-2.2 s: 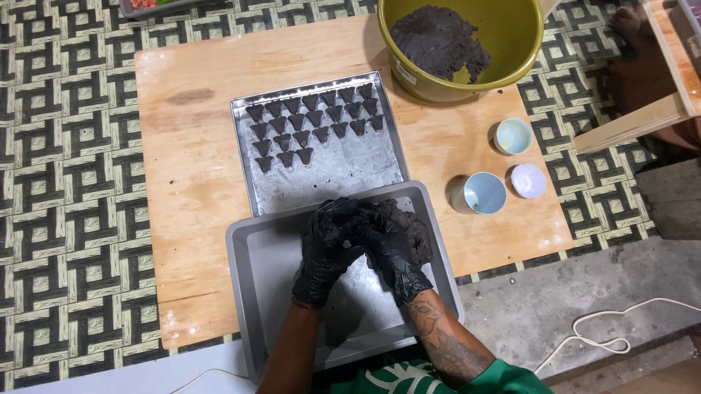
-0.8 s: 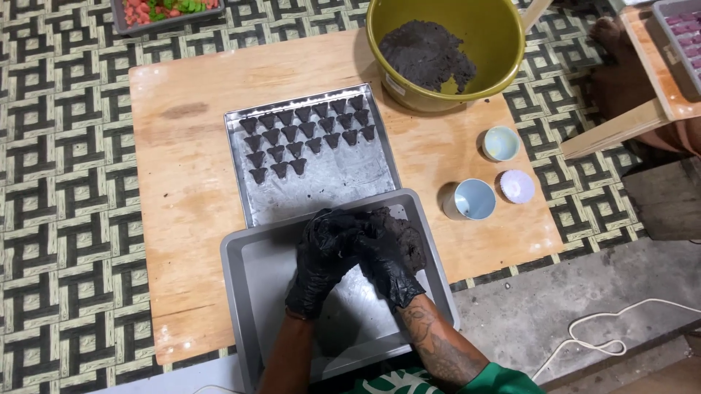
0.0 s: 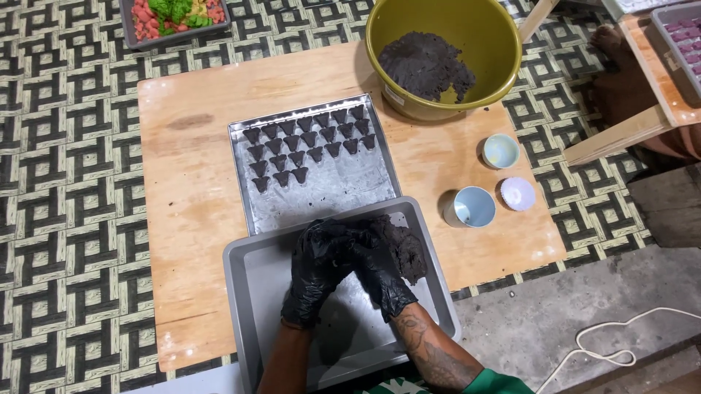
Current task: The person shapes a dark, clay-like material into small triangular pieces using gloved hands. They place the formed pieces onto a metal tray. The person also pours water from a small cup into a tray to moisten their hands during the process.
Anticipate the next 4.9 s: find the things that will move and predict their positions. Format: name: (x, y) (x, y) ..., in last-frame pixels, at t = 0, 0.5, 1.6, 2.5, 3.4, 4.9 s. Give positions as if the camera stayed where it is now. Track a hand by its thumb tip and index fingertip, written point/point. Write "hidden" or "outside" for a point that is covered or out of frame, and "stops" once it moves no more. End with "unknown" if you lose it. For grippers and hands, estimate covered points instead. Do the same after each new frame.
left hand: (362, 250)/(355, 235) (365, 250)/(356, 235) (364, 252)/(347, 236) (356, 254)/(351, 232) (357, 252)/(351, 235) (349, 265)/(329, 218)
right hand: (343, 233)/(343, 230) (352, 242)/(353, 236) (339, 237)/(342, 230) (344, 238)/(345, 234) (343, 246)/(347, 240) (320, 244)/(324, 232)

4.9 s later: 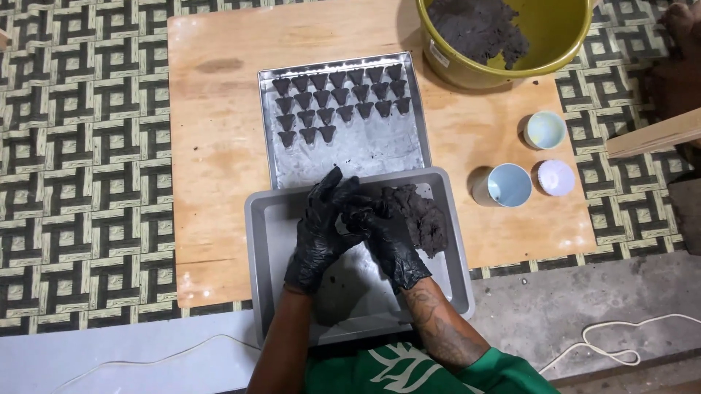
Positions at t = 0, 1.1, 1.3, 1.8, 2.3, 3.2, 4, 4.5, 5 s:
left hand: (374, 232)/(358, 182) (380, 218)/(358, 164) (381, 215)/(370, 178) (387, 221)/(387, 194) (390, 222)/(391, 197) (378, 216)/(374, 195) (377, 211)/(372, 200) (375, 210)/(371, 199) (373, 209)/(367, 198)
right hand: (346, 207)/(351, 196) (375, 203)/(373, 206) (368, 194)/(364, 193) (364, 207)/(364, 214) (365, 205)/(367, 211) (356, 204)/(363, 200) (369, 209)/(357, 205) (353, 205)/(353, 204) (358, 208)/(360, 203)

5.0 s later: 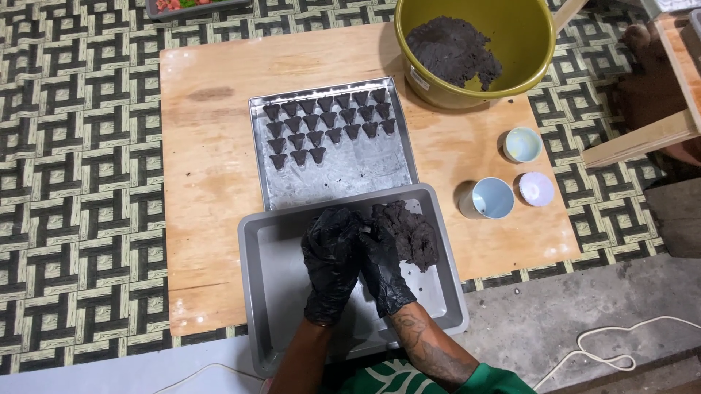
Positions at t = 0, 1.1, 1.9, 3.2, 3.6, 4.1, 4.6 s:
left hand: (363, 226)/(357, 216) (361, 232)/(361, 211) (370, 245)/(366, 216) (369, 239)/(364, 218) (376, 237)/(372, 213) (377, 241)/(371, 218) (373, 237)/(371, 217)
right hand: (349, 226)/(351, 221) (375, 213)/(371, 217) (364, 211)/(365, 209) (364, 217)/(370, 219) (369, 221)/(368, 228) (365, 217)/(362, 226) (358, 218)/(358, 214)

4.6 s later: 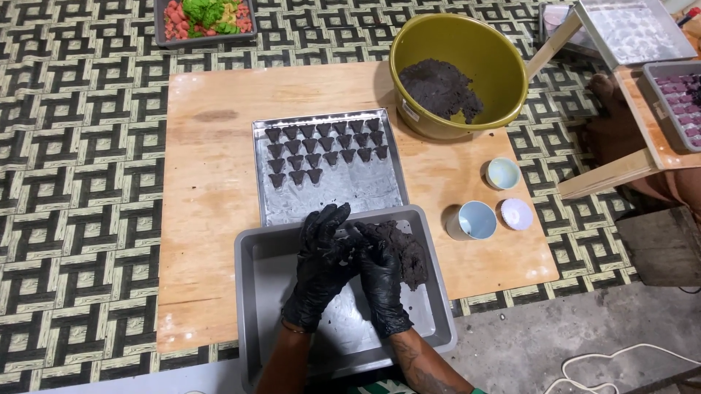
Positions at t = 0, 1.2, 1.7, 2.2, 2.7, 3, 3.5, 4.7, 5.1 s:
small triangular metal cutter: (349, 247) (350, 249) (346, 249) (327, 259) (321, 267) stops
small triangular dark clay piece: hidden (354, 246) (352, 244) (376, 227) (380, 223) (363, 232) (358, 239) (359, 228) (359, 227)
left hand: (366, 252)/(364, 233) (367, 248)/(358, 223) (366, 244)/(357, 220) (338, 264)/(328, 242) (310, 279)/(299, 269) (357, 233)/(333, 217) (355, 230)/(346, 219) (365, 251)/(345, 209) (355, 240)/(337, 208)
right hand: (353, 233)/(353, 230) (380, 234)/(365, 228) (382, 233)/(370, 227) (395, 215)/(383, 200) (386, 227)/(390, 200) (383, 230)/(380, 214) (378, 237)/(378, 229) (410, 228)/(373, 210) (406, 229)/(371, 210)

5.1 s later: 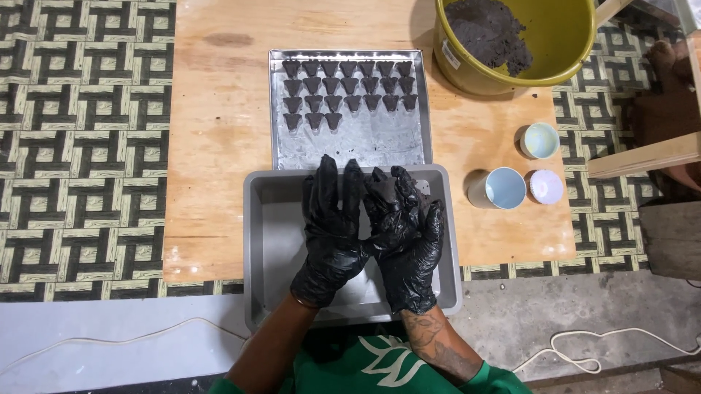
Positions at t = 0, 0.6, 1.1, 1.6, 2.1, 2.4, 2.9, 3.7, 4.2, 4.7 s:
small triangular dark clay piece: (383, 189) (384, 194) (404, 196) (401, 198) (377, 212) (365, 200) (370, 205) (377, 199) (380, 199) (383, 200)
left hand: (379, 203)/(363, 165) (388, 229)/(372, 176) (314, 236)/(318, 228) (332, 267)/(326, 264) (332, 222)/(330, 212) (359, 206)/(358, 197) (367, 208)/(360, 196) (367, 208)/(369, 197) (371, 211)/(372, 192) (380, 218)/(384, 196)
right hand: (437, 198)/(399, 171) (436, 200)/(397, 175) (449, 199)/(415, 177) (447, 197)/(417, 183) (378, 200)/(381, 193) (375, 204)/(380, 189) (374, 210)/(404, 188) (382, 206)/(404, 187) (382, 205)/(404, 187) (388, 202)/(408, 184)

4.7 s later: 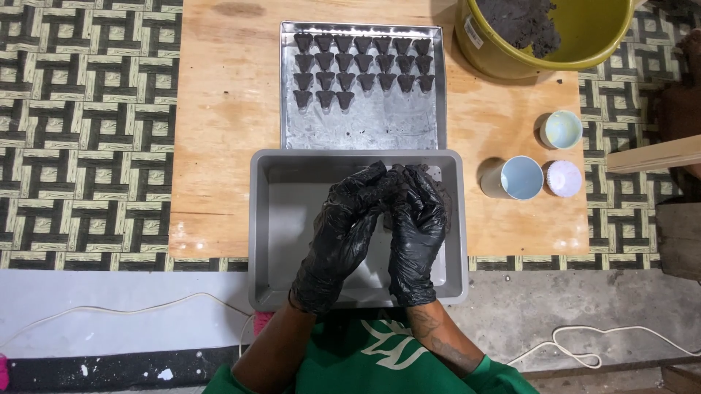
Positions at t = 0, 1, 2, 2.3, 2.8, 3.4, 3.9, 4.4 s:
small triangular dark clay piece: (391, 185) (389, 189) (393, 186) (387, 187) (384, 186) (381, 184) (375, 130) (361, 108)
left hand: (387, 204)/(392, 181) (388, 198)/(374, 173) (390, 203)/(387, 177) (367, 183)/(359, 158) (372, 184)/(367, 161) (380, 199)/(379, 174) (326, 208)/(321, 178) (331, 227)/(322, 198)
right hand: (396, 188)/(418, 170) (396, 189)/(416, 170) (394, 195)/(414, 175) (400, 188)/(409, 172) (396, 191)/(405, 177) (385, 187)/(392, 175) (382, 127)/(384, 116) (359, 111)/(361, 102)

